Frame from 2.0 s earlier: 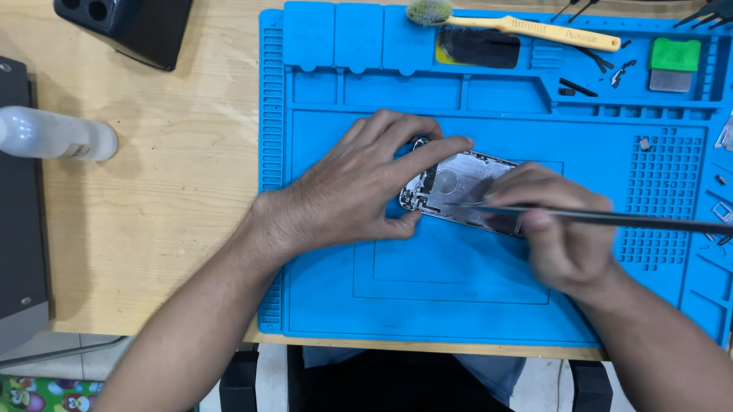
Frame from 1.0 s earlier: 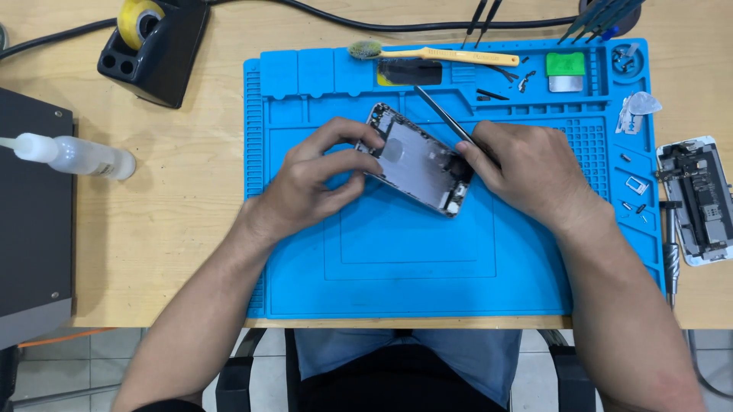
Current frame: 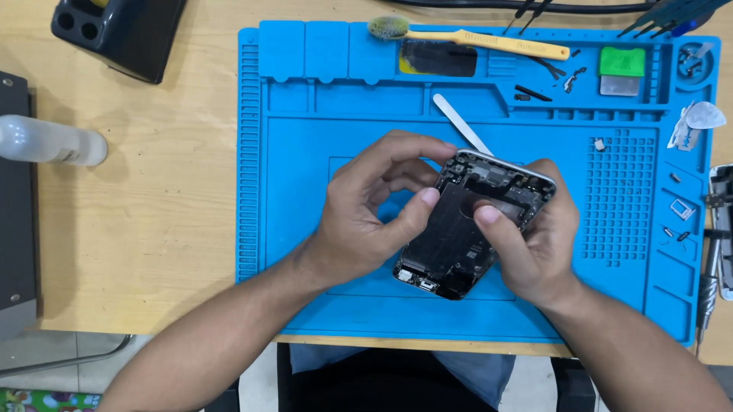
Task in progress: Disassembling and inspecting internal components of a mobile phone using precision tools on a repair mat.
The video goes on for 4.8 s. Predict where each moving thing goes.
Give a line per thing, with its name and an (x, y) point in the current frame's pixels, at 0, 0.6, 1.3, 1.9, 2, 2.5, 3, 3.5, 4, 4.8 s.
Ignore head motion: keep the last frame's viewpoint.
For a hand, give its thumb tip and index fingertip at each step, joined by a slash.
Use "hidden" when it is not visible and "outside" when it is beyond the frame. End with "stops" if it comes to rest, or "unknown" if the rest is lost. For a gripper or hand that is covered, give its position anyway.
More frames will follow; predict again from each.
silver phone rear housing: (470, 224) (470, 223) (480, 235) (476, 236) stops
left hand: (435, 190)/(447, 151) (439, 197)/(448, 168) (470, 222)/(479, 195) (467, 220)/(477, 194) (468, 220)/(476, 194) (468, 226)/(477, 200) (468, 231)/(477, 214) (469, 231)/(475, 215) (472, 234)/(475, 215) (467, 229)/(473, 210)
right hand: (486, 209)/(507, 198) (473, 221)/(515, 183) (479, 215)/(491, 192) (475, 215)/(488, 194) (476, 214)/(490, 196) (483, 217)/(496, 199) (480, 221)/(495, 204) stops

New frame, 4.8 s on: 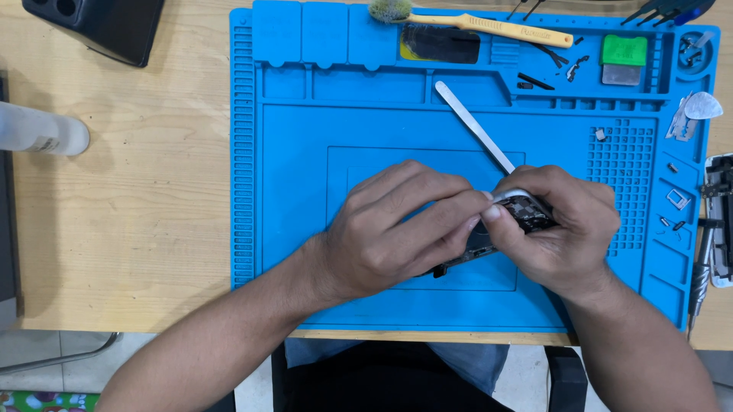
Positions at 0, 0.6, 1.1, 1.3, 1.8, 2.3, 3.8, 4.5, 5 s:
silver phone rear housing: (486, 231) (464, 244) (414, 220) (418, 234) (401, 249) (406, 248) (407, 244) (414, 246) (415, 244)
silver spiral-grip precision screwdriver: (700, 277) (700, 277) (700, 277) (719, 265) outside (523, 280) (502, 268) (519, 249) (510, 246)
left hand: (479, 219)/(485, 200) (467, 201)/(473, 176) (430, 165)/(442, 146) (445, 185)/(456, 170) (444, 203)/(449, 216) (443, 197)/(430, 217) (440, 188)/(435, 210) (447, 188)/(432, 210) (444, 186)/(428, 203)
right hand: (485, 208)/(498, 195) (500, 221)/(487, 161) outside (717, 270)/(732, 270) outside (521, 278)/(576, 324) (504, 260)/(526, 267) (528, 261)/(542, 254) (514, 259)/(523, 248)

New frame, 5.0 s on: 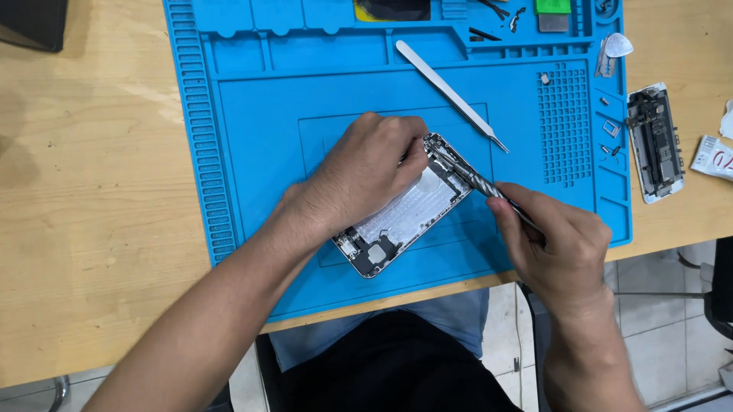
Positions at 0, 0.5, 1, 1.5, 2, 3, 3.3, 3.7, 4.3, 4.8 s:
silver phone rear housing: (402, 207) (403, 209) (395, 167) (393, 153) (410, 154) stops
silver spiral-grip precision screwdriver: (490, 191) (488, 189) (556, 174) hidden hidden hidden hidden hidden hidden hidden
left hand: (420, 145)/(408, 165) (415, 144)/(405, 166) (397, 91)/(421, 77) (415, 110)/(424, 92) (426, 116)/(424, 102) (435, 121)/(430, 106) (435, 119)/(435, 104) (427, 116)/(427, 105) stops
right hand: (495, 203)/(501, 191) (488, 202)/(497, 186) (557, 188)/(554, 166) (424, 145)/(413, 122) (423, 152)/(422, 144) (425, 147)/(425, 145) stops

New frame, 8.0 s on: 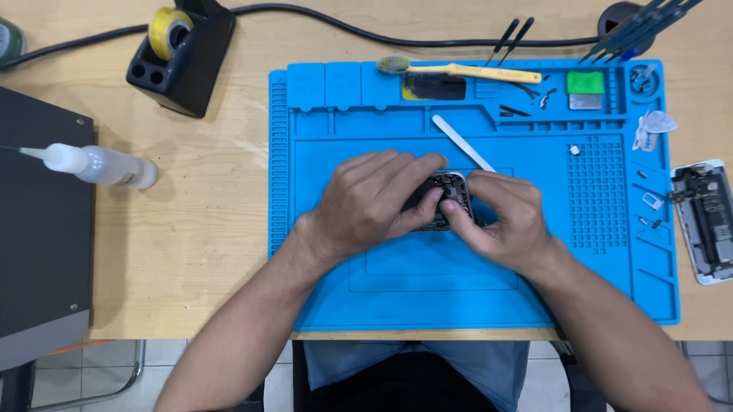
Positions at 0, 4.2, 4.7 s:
silver phone rear housing: (429, 206) (351, 162) (351, 162)
right hand: (449, 199)/(449, 199) (722, 322)/(718, 296) (714, 320)/(716, 303)

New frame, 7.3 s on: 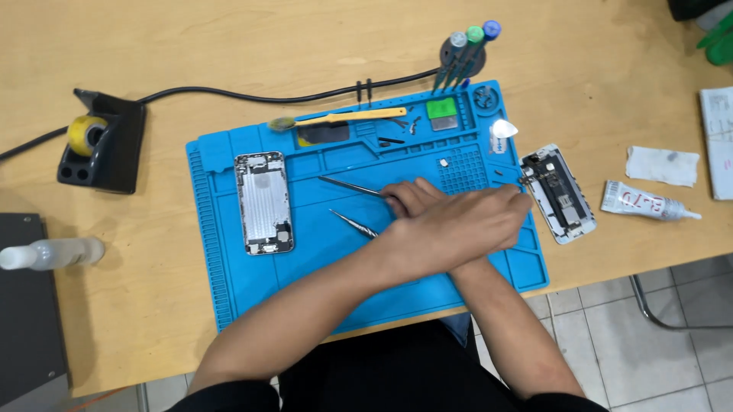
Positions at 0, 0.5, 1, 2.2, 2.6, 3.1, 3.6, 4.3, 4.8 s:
silver metal tweezers: (364, 190) hidden hidden (327, 173) stops
tiny dark phone component: hidden (329, 173) (332, 168) (338, 188) (341, 190) (347, 195) (346, 195) (343, 193) (338, 190)
left hand: (498, 219)/(491, 224) (324, 162)/(328, 162) (317, 160)/(321, 162) (322, 185)/(321, 179) (329, 189)/(328, 183) (329, 188)/(335, 187) (330, 187)/(336, 186) (328, 186)/(335, 186) (322, 184)/(330, 185)
right hand: (386, 198)/(385, 194) (331, 175)/(325, 169) (333, 168)/(332, 168) (357, 190)/(359, 196) (355, 187)/(356, 193) (349, 187)/(350, 189) (346, 187)/(348, 190) (342, 187)/(344, 189) (339, 195)/(341, 180)

